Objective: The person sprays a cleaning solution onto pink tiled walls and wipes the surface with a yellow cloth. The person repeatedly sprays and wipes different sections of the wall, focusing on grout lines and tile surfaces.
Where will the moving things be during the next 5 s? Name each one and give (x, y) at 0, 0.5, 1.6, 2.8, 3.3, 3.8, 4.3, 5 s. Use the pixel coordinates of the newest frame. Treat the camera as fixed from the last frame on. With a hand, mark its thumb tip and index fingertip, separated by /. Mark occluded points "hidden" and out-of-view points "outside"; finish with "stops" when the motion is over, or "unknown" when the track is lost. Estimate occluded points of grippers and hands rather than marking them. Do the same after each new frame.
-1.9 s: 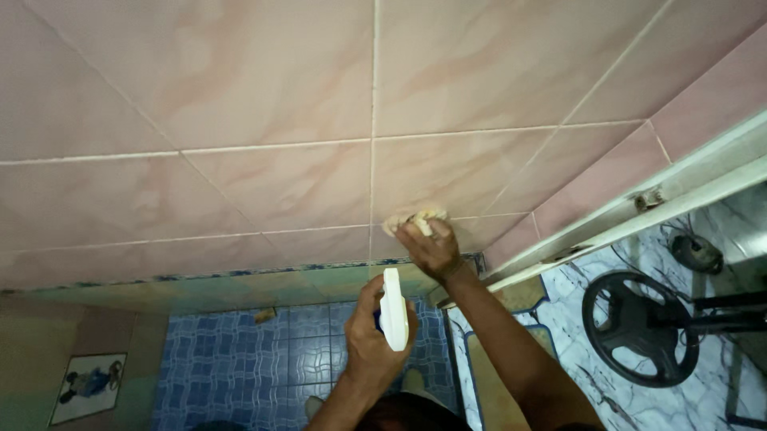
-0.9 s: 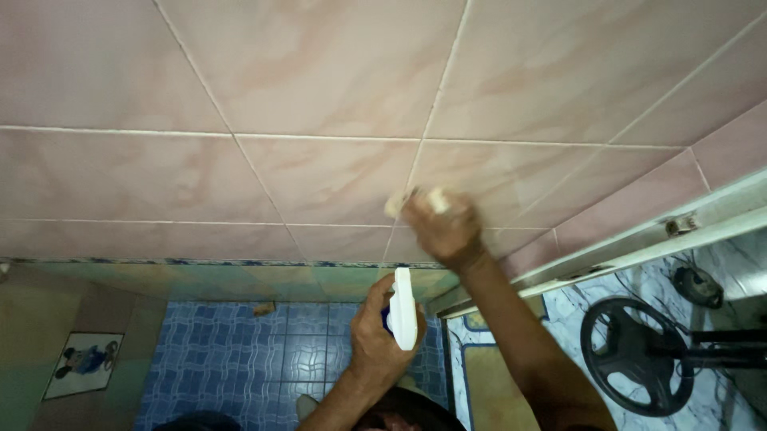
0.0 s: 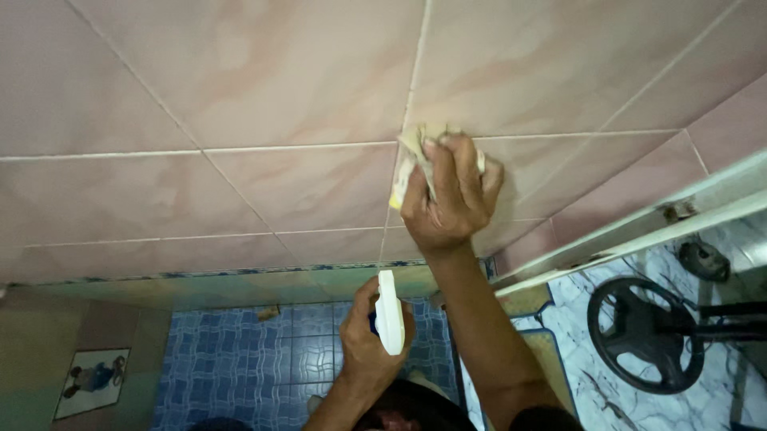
white-topped spray bottle: (387, 315) (390, 318) (423, 319) (425, 327) (418, 320) (418, 312) (445, 315) (438, 309)
yellow and beige cloth: (422, 156) (404, 229) (553, 161) (479, 212) (445, 238) (471, 326) (477, 370) (489, 369)
left hand: (406, 306)/(382, 276) (410, 313)/(386, 280) (443, 311)/(424, 279) (446, 319)/(424, 285) (435, 315)/(416, 286) (430, 315)/(416, 288) (454, 323)/(442, 290) (449, 311)/(437, 289)
right hand: (425, 171)/(431, 159) (406, 232)/(402, 227) (579, 159)/(614, 141) (481, 210)/(480, 208) (444, 240)/(442, 237) (488, 309)/(471, 292) (492, 368)/(467, 343) (502, 356)/(498, 335)

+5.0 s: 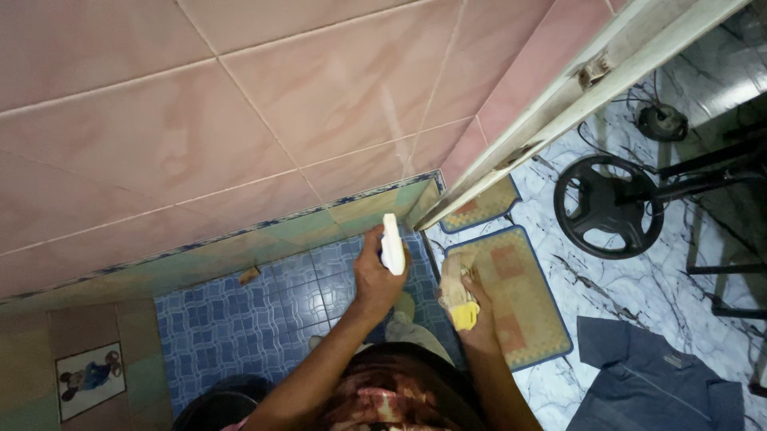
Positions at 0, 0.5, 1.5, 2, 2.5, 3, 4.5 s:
white-topped spray bottle: (392, 247) (367, 255) (355, 248) (342, 253) (329, 261) (326, 260) (326, 275)
yellow and beige cloth: (458, 293) (423, 231) (397, 168) (389, 181) (380, 194) (370, 176) (349, 203)
left hand: (404, 247)/(387, 227) (383, 255)/(362, 231) (370, 243)/(353, 219) (356, 243)/(334, 222) (343, 252)/(320, 232) (338, 251)/(316, 229) (339, 266)/(317, 244)
right hand: (468, 279)/(462, 260) (439, 214)/(430, 208) (413, 162)/(408, 156) (395, 162)/(386, 163) (386, 174)/(381, 173) (379, 163)/(370, 157) (347, 180)/(345, 185)

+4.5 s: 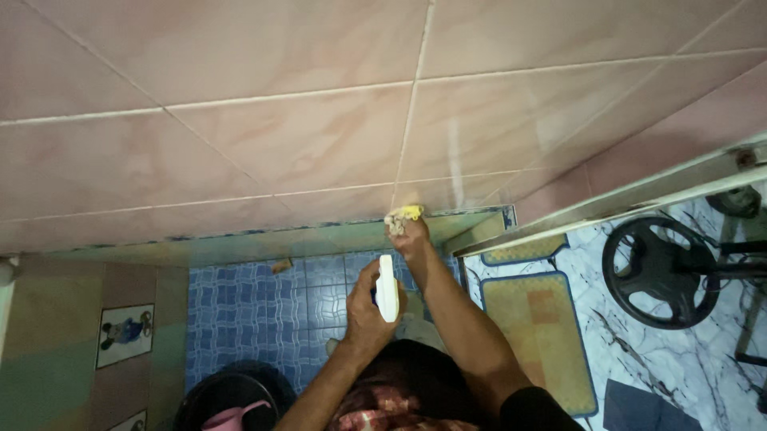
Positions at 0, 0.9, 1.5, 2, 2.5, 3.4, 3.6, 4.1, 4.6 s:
white-topped spray bottle: (386, 291) (377, 292) (376, 291) (365, 288) (352, 285) (381, 285) (394, 284) (475, 240) (536, 213)
yellow and beige cloth: (404, 218) (409, 205) (406, 221) (452, 208) (470, 185) (416, 193) (449, 190) (517, 277) (506, 311)
left hand: (399, 284)/(383, 259) (391, 286)/(373, 260) (389, 284)/(373, 261) (382, 282)/(367, 258) (371, 281)/(357, 252) (400, 283)/(388, 250) (410, 282)/(402, 251) (489, 248)/(485, 213) (545, 225)/(545, 190)
right hand: (405, 196)/(404, 200) (421, 188)/(409, 187) (411, 195)/(405, 197) (473, 195)/(470, 191) (501, 174)/(515, 170) (436, 181)/(447, 176) (477, 175)/(484, 171) (524, 261)/(523, 250) (515, 302)/(514, 284)

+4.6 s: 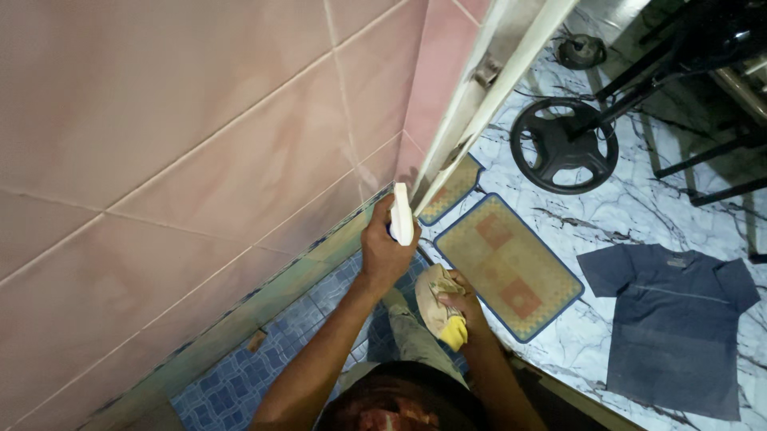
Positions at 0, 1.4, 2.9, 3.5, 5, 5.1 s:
white-topped spray bottle: (401, 217) (339, 301) (340, 313) (348, 310) (338, 321) (336, 321)
yellow and beige cloth: (441, 306) (368, 198) (383, 186) (384, 201) (370, 219) (375, 214)
left hand: (416, 222)/(396, 194) (359, 294)/(335, 270) (361, 305)/(334, 276) (368, 300)/(345, 274) (358, 309)/(332, 280) (354, 306)/(329, 283)
right hand: (443, 294)/(436, 277) (389, 180)/(393, 176) (405, 161)/(411, 151) (402, 178)/(405, 177) (382, 201)/(382, 201) (382, 203)/(380, 203)

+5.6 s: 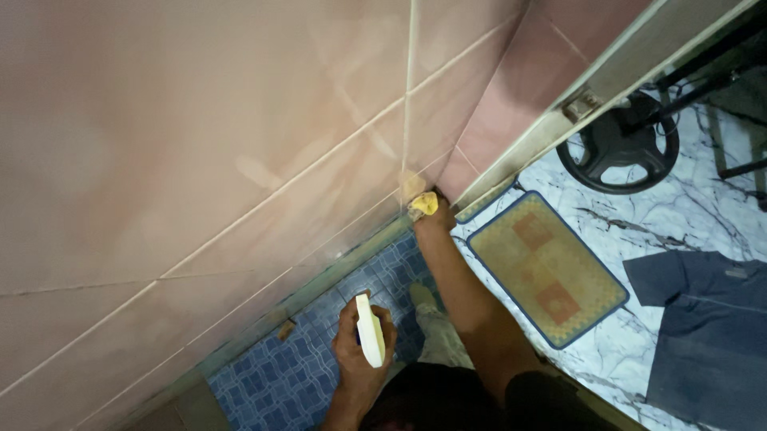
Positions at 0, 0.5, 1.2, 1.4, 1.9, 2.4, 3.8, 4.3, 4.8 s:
white-topped spray bottle: (369, 332) (369, 332) (385, 323) (390, 328) (380, 277) (381, 294) (367, 321) (373, 314) (378, 288)
yellow and beige cloth: (423, 205) (444, 199) (483, 191) (459, 218) (481, 195) (446, 223) (442, 223) (392, 214) (385, 229)
left hand: (389, 321)/(364, 294) (389, 322)/(366, 294) (401, 317)/(376, 293) (407, 324)/(375, 295) (395, 279)/(379, 250) (397, 295)/(380, 263) (380, 321)/(365, 289) (388, 313)/(378, 287) (390, 290)/(375, 261)
right hand: (436, 185)/(432, 184) (453, 186)/(447, 182) (435, 186)/(426, 162) (418, 218)/(418, 206) (415, 204)/(419, 182) (400, 226)/(399, 206) (409, 237)/(407, 230) (411, 199)/(412, 198) (402, 210)/(400, 206)

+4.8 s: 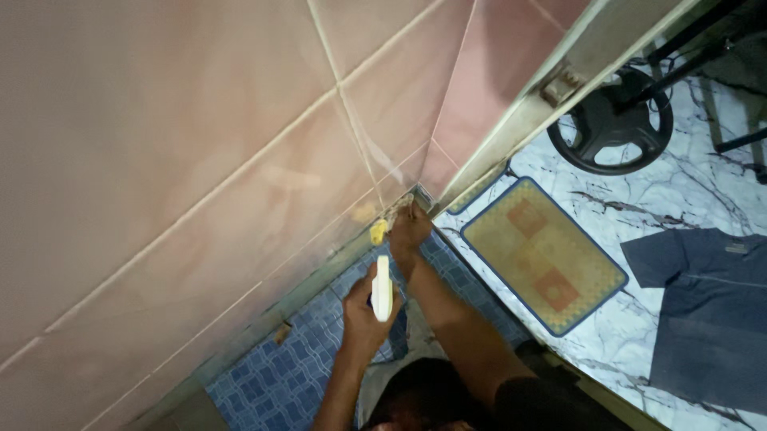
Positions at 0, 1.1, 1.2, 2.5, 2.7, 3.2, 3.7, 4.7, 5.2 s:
white-topped spray bottle: (382, 290) (409, 237) (397, 245) (354, 337) (347, 346) (345, 344) (333, 330) (318, 338) (307, 367)
yellow and beige cloth: (387, 224) (433, 272) (434, 243) (356, 235) (359, 233) (349, 242) (311, 274) (353, 240) (360, 235)
left hand: (396, 291)/(379, 262) (411, 248)/(400, 222) (404, 259)/(388, 229) (369, 332)/(350, 306) (360, 337)/(341, 311) (358, 335)/(336, 311) (349, 330)/(321, 303) (331, 333)/(309, 308) (322, 356)/(308, 340)
right hand: (404, 203)/(402, 199) (446, 258)/(445, 256) (445, 230)/(442, 228) (385, 220)/(383, 216) (378, 216)/(387, 209) (364, 221)/(369, 218) (327, 255)/(331, 253) (368, 230)/(373, 230) (376, 218)/(380, 217)

